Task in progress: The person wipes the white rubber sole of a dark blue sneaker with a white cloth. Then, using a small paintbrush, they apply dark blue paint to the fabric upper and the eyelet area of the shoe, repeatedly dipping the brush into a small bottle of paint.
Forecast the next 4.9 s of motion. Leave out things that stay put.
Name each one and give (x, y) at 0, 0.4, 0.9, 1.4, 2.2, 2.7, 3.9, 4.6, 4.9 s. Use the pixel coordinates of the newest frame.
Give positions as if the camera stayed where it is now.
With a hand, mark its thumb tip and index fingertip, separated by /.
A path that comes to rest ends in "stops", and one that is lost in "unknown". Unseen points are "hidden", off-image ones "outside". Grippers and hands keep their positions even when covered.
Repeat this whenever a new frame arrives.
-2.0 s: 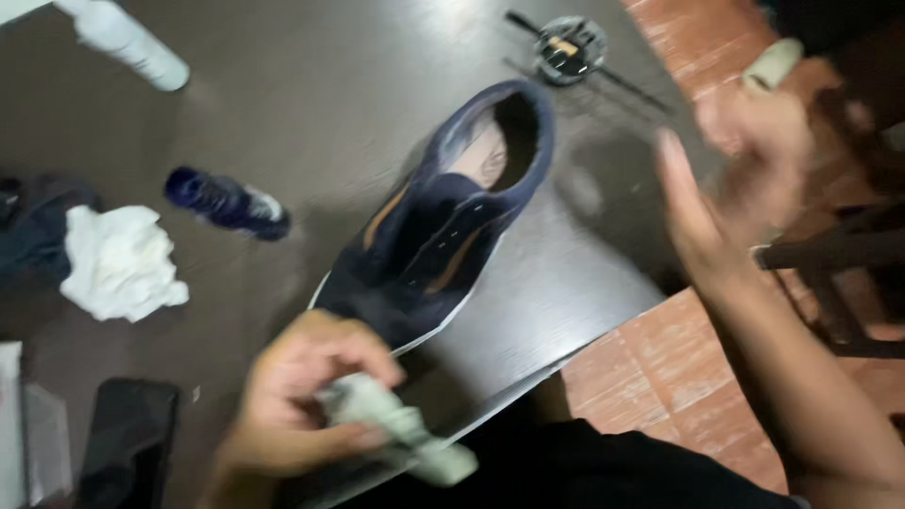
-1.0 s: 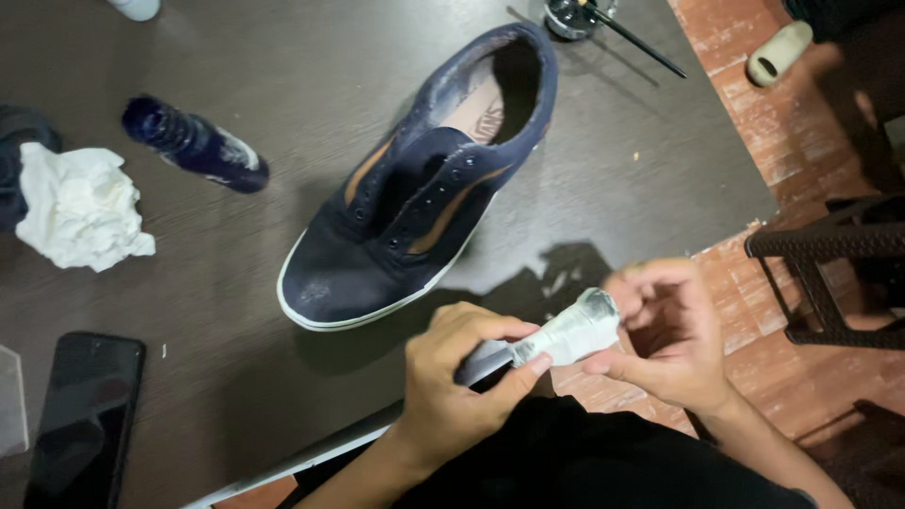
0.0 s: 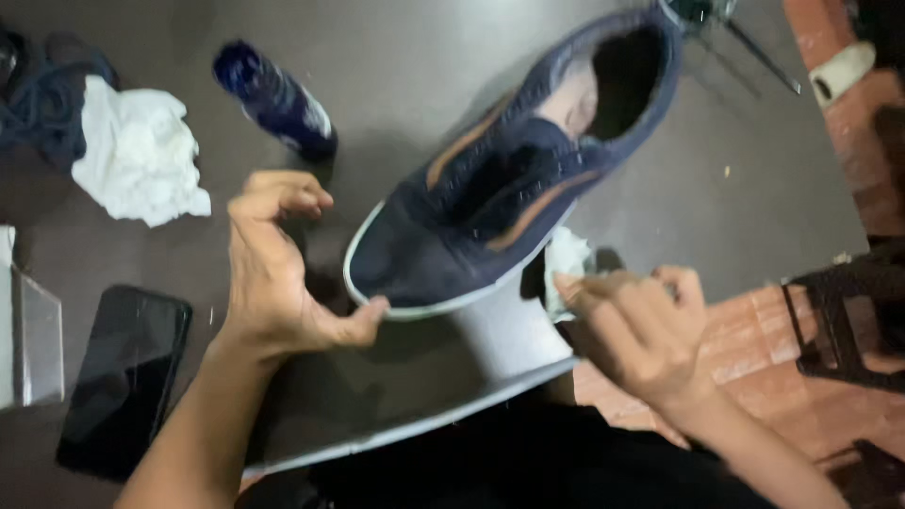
small stained white cloth: (567, 271) (549, 260) (541, 262) (539, 275) (528, 278) (521, 278) (531, 273) (543, 262) (563, 254)
left hand: (386, 294)/(304, 205) (428, 316)/(305, 197) (436, 322)/(316, 198) (439, 314)/(314, 202) (436, 314)/(318, 203) stops
right hand: (563, 284)/(578, 296) (537, 293)/(550, 272) (525, 289)/(534, 266) (536, 290)/(529, 283) (512, 295)/(500, 287) (508, 300)/(493, 294) (526, 293)/(517, 288) (536, 282)/(524, 277) (539, 285)/(546, 263)

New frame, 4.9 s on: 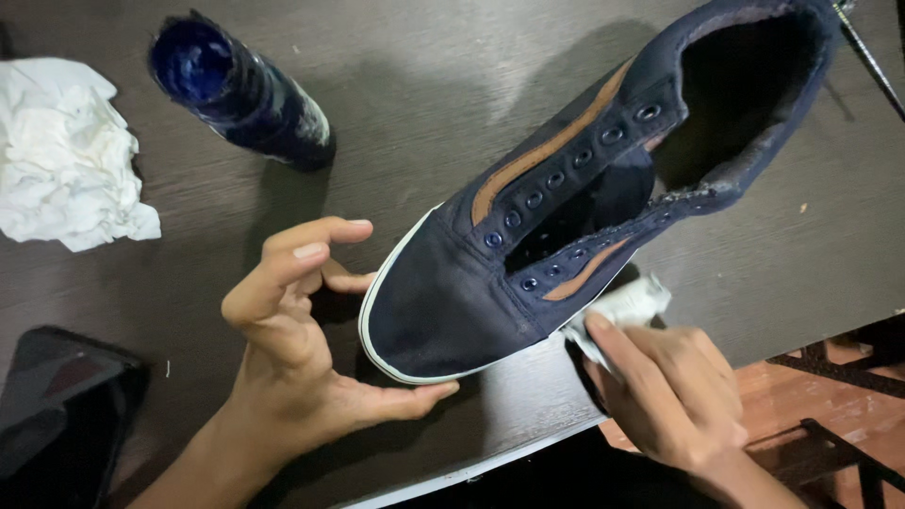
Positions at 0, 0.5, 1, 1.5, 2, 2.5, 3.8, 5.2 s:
small stained white cloth: (619, 311) (616, 302) (609, 307) (614, 298) (624, 285) (624, 290) (585, 332) (573, 347)
left hand: (455, 384)/(317, 261) (459, 383)/(317, 259) (460, 381)/(317, 257) (462, 382)/(313, 254) (459, 375)/(326, 233) (457, 383)/(319, 259) (457, 386)/(319, 252) (450, 372)/(331, 253)
right hand: (586, 345)/(598, 322) (600, 317)/(596, 322) (587, 318)/(582, 321) (597, 312)/(591, 314) (647, 303)/(597, 294) (598, 316)/(608, 308) (570, 374)/(579, 335) (548, 383)/(548, 354)

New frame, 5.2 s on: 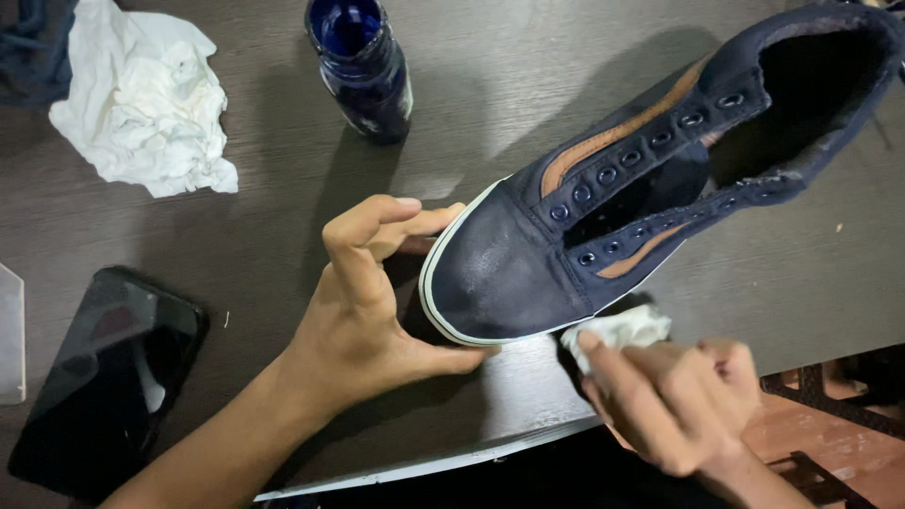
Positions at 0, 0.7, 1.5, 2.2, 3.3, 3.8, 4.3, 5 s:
small stained white cloth: (617, 334) (620, 315) (664, 283) (681, 268) (761, 275) (812, 275) (807, 259) (807, 259)
thin black paintbrush with tan band: outside outside outside outside outside outside outside (747, 257)
left hand: (498, 347)/(412, 217) (497, 353)/(411, 227) (503, 346)/(408, 242) (501, 346)/(403, 244) (494, 329)/(396, 213) (466, 307)/(413, 181) (476, 336)/(418, 202) (498, 369)/(423, 227)
right hand: (590, 366)/(592, 339) (599, 346)/(599, 317) (688, 297)/(636, 291) (659, 285)/(654, 276) (750, 282)/(745, 271) (794, 331)/(824, 277) (874, 109)/outside unknown

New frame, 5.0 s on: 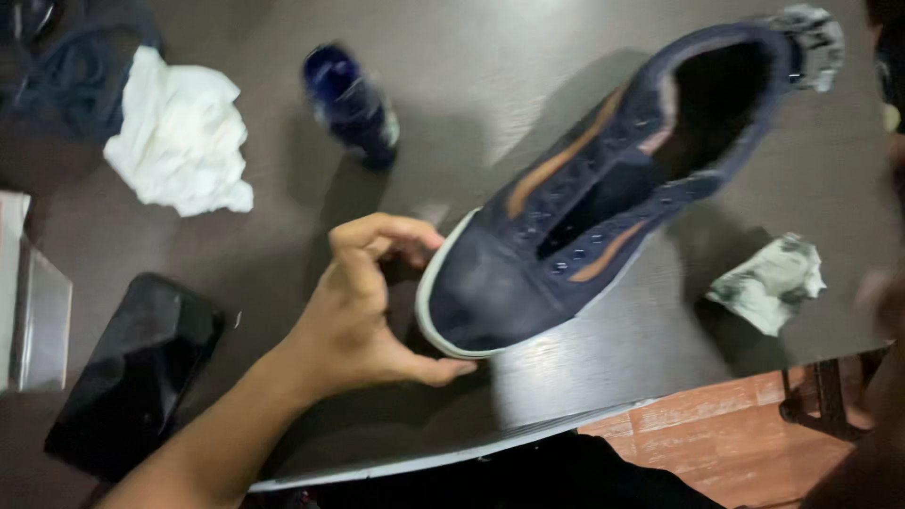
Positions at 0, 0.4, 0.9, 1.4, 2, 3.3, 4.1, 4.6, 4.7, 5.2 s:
thin black paintbrush with tan band: (681, 258) (573, 358) (633, 347) (626, 325) (590, 299) hidden (680, 337) (636, 328) (655, 275) (625, 269)
left hand: (477, 368)/(408, 239) (474, 378)/(406, 248) (476, 379)/(402, 251) (471, 380)/(404, 249) (472, 383)/(400, 261) (477, 373)/(415, 235) (477, 375)/(416, 243) stops

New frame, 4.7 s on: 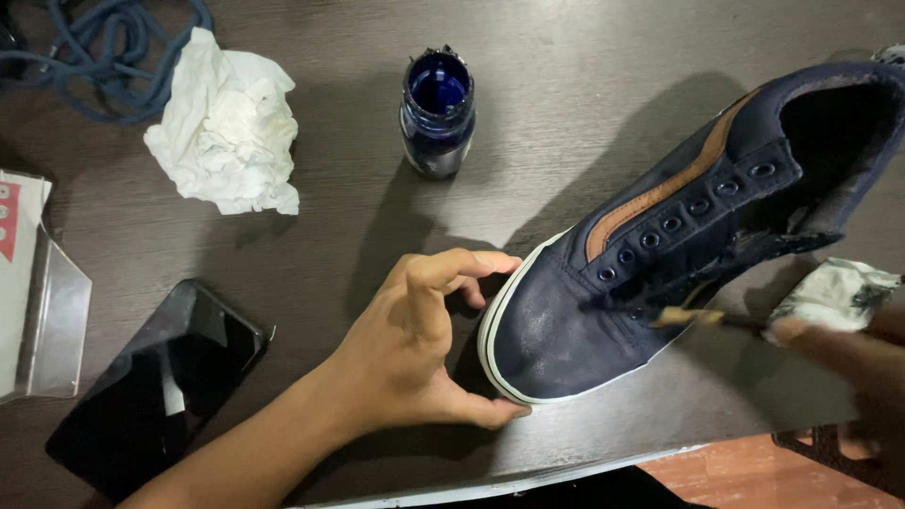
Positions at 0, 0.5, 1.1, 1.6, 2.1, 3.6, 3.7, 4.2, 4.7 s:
thin black paintbrush with tan band: (717, 320) (693, 311) (698, 295) (697, 308) (690, 341) hidden outside outside (706, 307)
open bottle of dark blue paint: (438, 113) (438, 113) (438, 113) (438, 113) (438, 113) (438, 113) (438, 113) (423, 125) (476, 182)
left hand: (526, 414)/(485, 271) (525, 419)/(481, 275) (523, 419)/(480, 275) (525, 418)/(482, 271) (524, 420)/(481, 274) (465, 327)/(342, 257) (352, 243)/(290, 161) (476, 170)/(417, 112) (487, 199)/(468, 129)
right hand: (765, 329)/(807, 359) (792, 373)/(781, 348) (777, 394)/(753, 318) (812, 301)/(754, 313) (800, 370)/(756, 356) outside outside outside (851, 430)/(840, 357)

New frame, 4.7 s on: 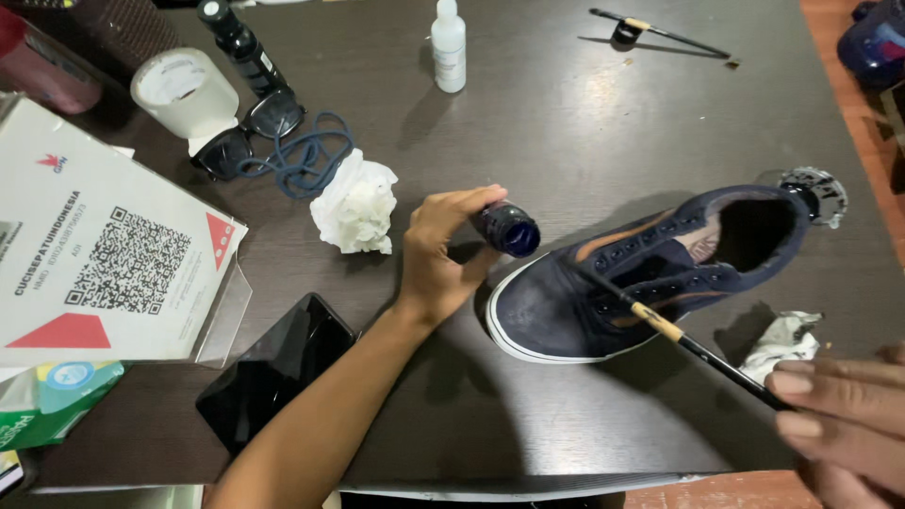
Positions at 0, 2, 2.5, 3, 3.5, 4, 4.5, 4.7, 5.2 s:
thin black paintbrush with tan band: (686, 344) (832, 423) (755, 404) (732, 403) (737, 406) (726, 419) (731, 462) (731, 459) (744, 442)
left hand: (512, 239)/(501, 197) (511, 247)/(494, 192) (509, 253)/(485, 212) (507, 253)/(485, 203) (512, 254)/(484, 201) stops
right hand: (814, 446)/(791, 380) outside (827, 434)/(849, 431) (794, 430)/(819, 437) (813, 443)/(821, 448) (808, 484)/(817, 474) outside outside (869, 479)/(828, 452)

